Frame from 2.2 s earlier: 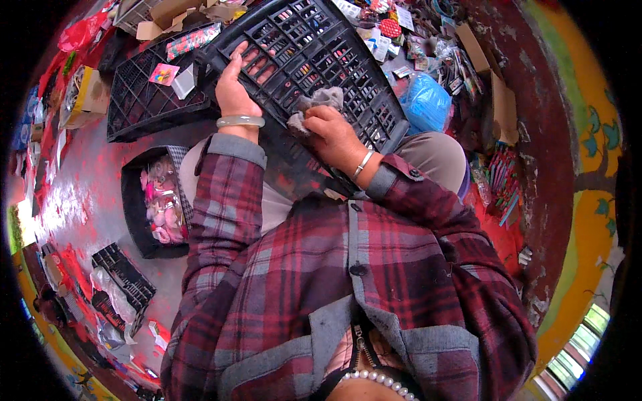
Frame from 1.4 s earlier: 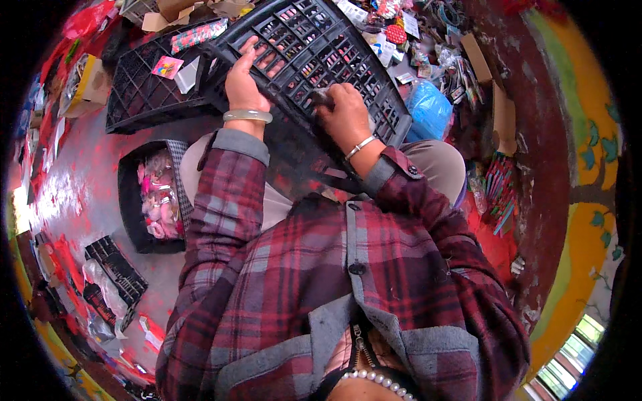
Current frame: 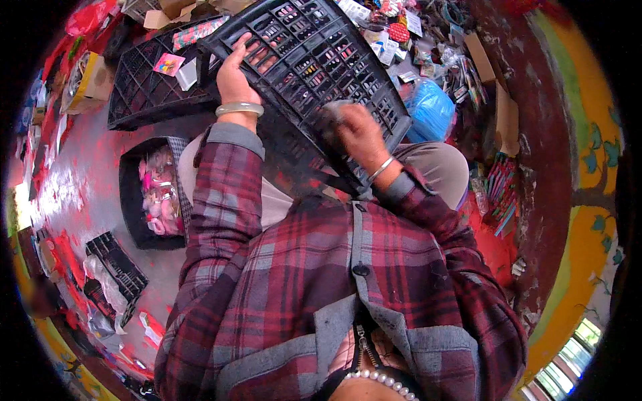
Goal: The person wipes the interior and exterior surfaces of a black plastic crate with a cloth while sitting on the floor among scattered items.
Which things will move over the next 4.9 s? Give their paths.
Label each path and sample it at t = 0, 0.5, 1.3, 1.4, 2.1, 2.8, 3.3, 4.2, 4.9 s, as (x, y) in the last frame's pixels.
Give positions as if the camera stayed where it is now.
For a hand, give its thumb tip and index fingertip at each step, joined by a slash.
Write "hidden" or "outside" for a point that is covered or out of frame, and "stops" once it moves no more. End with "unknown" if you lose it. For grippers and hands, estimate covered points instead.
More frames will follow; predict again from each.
black plastic crate: (304, 80) (299, 78) (301, 75) (302, 75) (325, 86) (321, 97) (314, 102) (318, 100) (319, 97)
gray cleaning cloth: (331, 118) (320, 121) (358, 108) (383, 104) (393, 134) (387, 130) (382, 109) (377, 112) (350, 118)
left hand: (240, 45)/(251, 33) (207, 51)/(224, 52) (269, 90)/(280, 86) (269, 91)/(280, 86) (282, 75)/(297, 78) (262, 81)/(284, 86) (258, 83)/(270, 84) (280, 108)/(287, 99) (281, 106)/(290, 99)
right hand: (340, 124)/(339, 113) (308, 140)/(307, 127) (365, 98)/(362, 87) (396, 88)/(393, 80) (412, 106)/(407, 106) (407, 104)/(405, 105) (373, 122)/(375, 113) (376, 105)/(371, 99) (354, 123)/(351, 117)

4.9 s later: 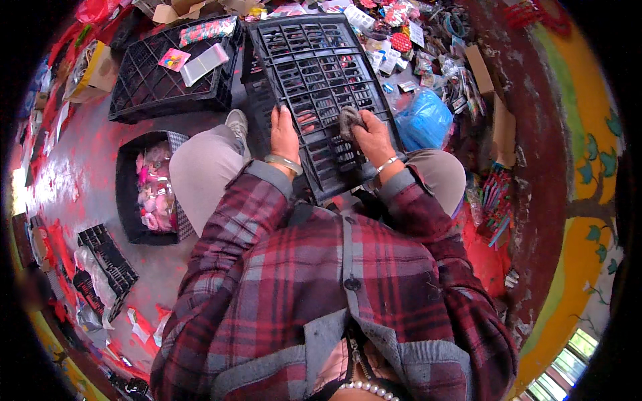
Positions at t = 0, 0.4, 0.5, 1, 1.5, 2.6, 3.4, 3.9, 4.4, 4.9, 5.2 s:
gray cleaning cloth: (350, 122) (358, 122) (354, 123) (358, 119) (334, 125) (325, 107) (342, 171) (381, 141) (337, 170) (360, 122) (353, 126)
right hand: (354, 127)/(351, 121) (343, 137)/(342, 130) (340, 137)/(338, 128) (350, 128)/(349, 121) (317, 148)/(309, 137) (304, 122)/(296, 117) (350, 191)/(339, 190) (391, 151)/(383, 143) (339, 188)/(330, 184) (368, 126)/(361, 120) (341, 135)/(337, 131)

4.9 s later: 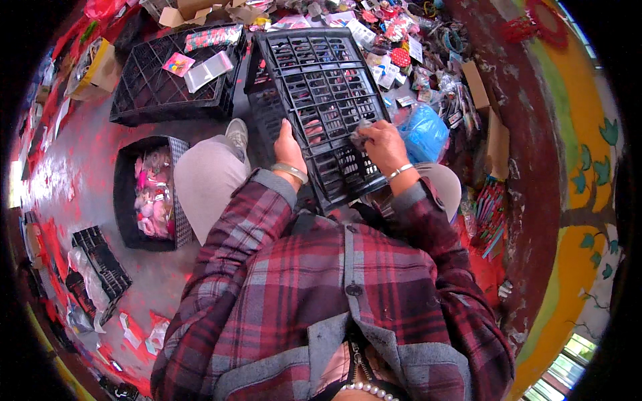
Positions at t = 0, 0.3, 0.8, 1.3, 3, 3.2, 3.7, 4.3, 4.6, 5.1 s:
gray cleaning cloth: (360, 135) (353, 139) (338, 137) (374, 106) (384, 119) (380, 144) (387, 104) (372, 90) stops
right hand: (367, 139)/(361, 133) (341, 147)/(337, 144) (343, 146)/(336, 139) (377, 106)/(375, 100) (378, 120)/(383, 121) (386, 141)/(388, 144) (397, 85)/(393, 81) (371, 85)/(380, 81) (369, 72)/(372, 76) (365, 72)/(371, 74)

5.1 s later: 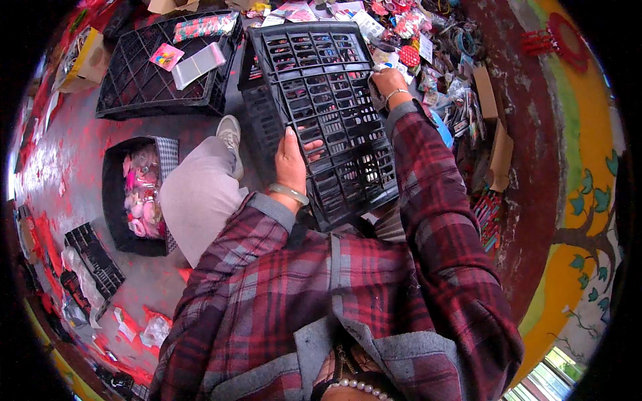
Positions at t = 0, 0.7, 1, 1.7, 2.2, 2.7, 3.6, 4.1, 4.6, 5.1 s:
black plastic crate: (321, 118) (319, 120) (319, 118) (315, 115) (320, 117) (318, 116) (322, 117) (331, 119) (323, 123) (334, 118)
gray cleaning cloth: (377, 90) (385, 127) (391, 129) (365, 69) (382, 72) (375, 63) (305, 73) (339, 164) (388, 136) (336, 185)
right hand: (373, 74)/(378, 76) (389, 119)/(390, 122) (395, 117)/(399, 120) (357, 50)/(367, 50) (377, 66)/(373, 67) (370, 61)/(374, 60) (279, 86)/(277, 75) (335, 201)/(326, 194) (392, 145)/(393, 134) (337, 218)/(325, 214)

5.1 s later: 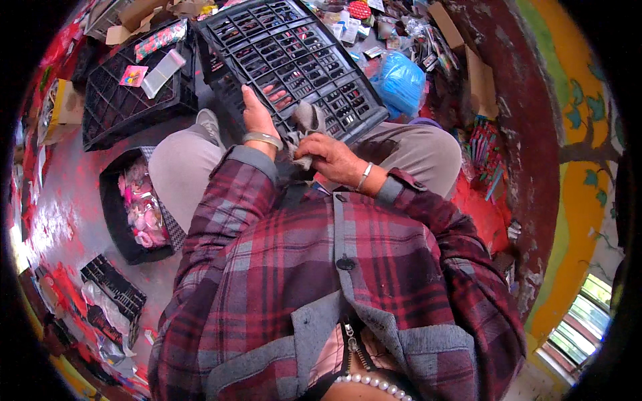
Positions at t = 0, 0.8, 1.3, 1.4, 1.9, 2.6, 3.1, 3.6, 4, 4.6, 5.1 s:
gray cleaning cloth: (304, 128) (364, 97) (353, 101) (354, 103) (371, 99) (355, 110) (354, 113) (355, 107) (355, 107) (356, 107) (354, 100)
right hand: (316, 161)/(300, 159) (360, 116)/(357, 111) (367, 86)/(366, 73) (371, 90)/(370, 79) (393, 77)/(384, 69) (381, 85)/(374, 74) (365, 81)/(372, 84) (367, 73)/(372, 70) (350, 62)/(360, 64) (347, 58)/(350, 55) (354, 63)/(355, 61)

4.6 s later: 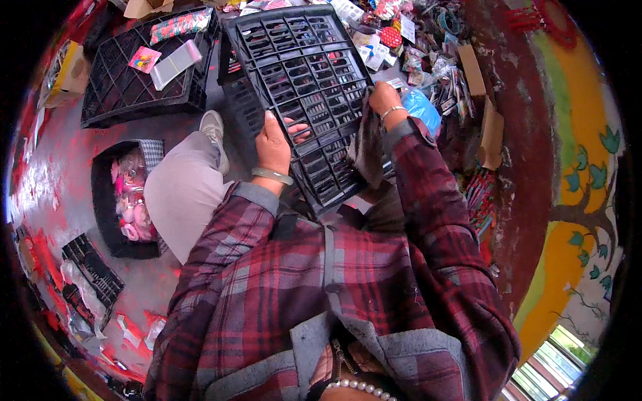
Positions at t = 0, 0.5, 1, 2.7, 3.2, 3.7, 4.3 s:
gray cleaning cloth: (368, 143) (367, 135) (415, 130) (316, 132) (343, 141) (309, 136) (378, 129)
right hand: (371, 90)/(374, 88) (376, 97)/(377, 95) (474, 110)/(469, 103) (305, 159)/(305, 153) (355, 126)/(353, 125) (315, 155)/(309, 135) (415, 128)/(413, 123)

